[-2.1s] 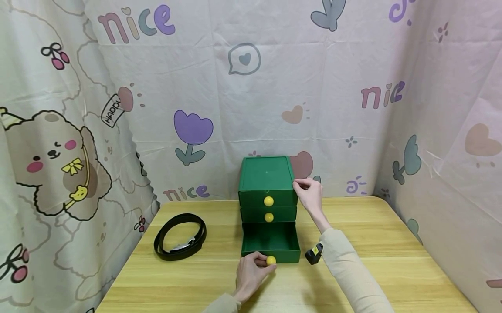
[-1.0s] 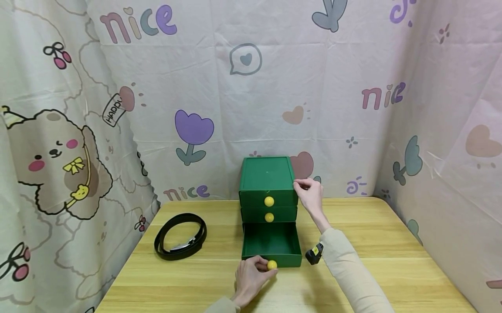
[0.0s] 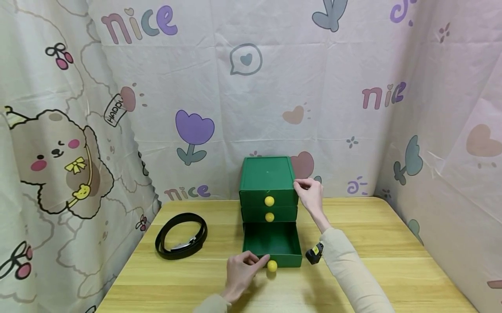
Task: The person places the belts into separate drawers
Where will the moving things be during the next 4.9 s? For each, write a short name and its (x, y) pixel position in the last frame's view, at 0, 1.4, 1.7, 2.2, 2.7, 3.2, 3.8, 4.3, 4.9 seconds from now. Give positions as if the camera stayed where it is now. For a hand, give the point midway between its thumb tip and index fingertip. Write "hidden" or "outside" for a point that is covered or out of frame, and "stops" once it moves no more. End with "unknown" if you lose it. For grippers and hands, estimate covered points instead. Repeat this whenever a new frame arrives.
coiled black belt: (181, 236) (181, 236) (181, 236) (182, 235) (182, 235) (183, 235) (184, 236) (189, 232) (200, 229)
left hand: (260, 264) (191, 242) (186, 245) (189, 245) (191, 245) (192, 244) (194, 242) (198, 238) (208, 237)

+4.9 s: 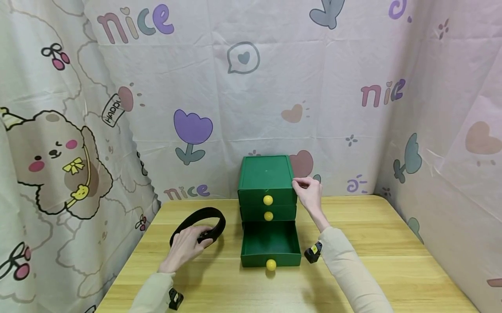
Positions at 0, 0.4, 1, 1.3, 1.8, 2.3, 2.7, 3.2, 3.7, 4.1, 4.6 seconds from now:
coiled black belt: (198, 229) (208, 231) (222, 233) (229, 233) (243, 237) (262, 239) (270, 238) stops
left hand: (207, 237) (211, 240) (222, 244) (229, 245) (242, 248) (261, 251) (271, 250) (273, 248) (269, 248) stops

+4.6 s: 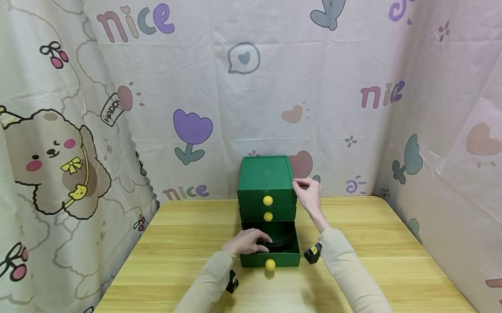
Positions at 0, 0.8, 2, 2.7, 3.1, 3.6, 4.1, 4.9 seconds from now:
left hand: (266, 251) (264, 255) (268, 246) (266, 250) (266, 256) (266, 264) (266, 270) (267, 271)

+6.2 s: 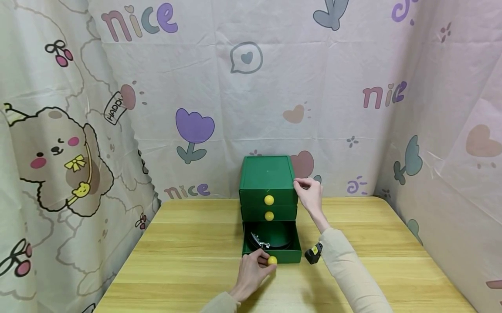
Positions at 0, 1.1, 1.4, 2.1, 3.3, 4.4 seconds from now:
green drawer with yellow knob: (271, 250) (272, 246) (271, 246) (270, 242) (270, 236) (270, 231)
left hand: (269, 267) (269, 262) (269, 262) (268, 256) (268, 247) (268, 242)

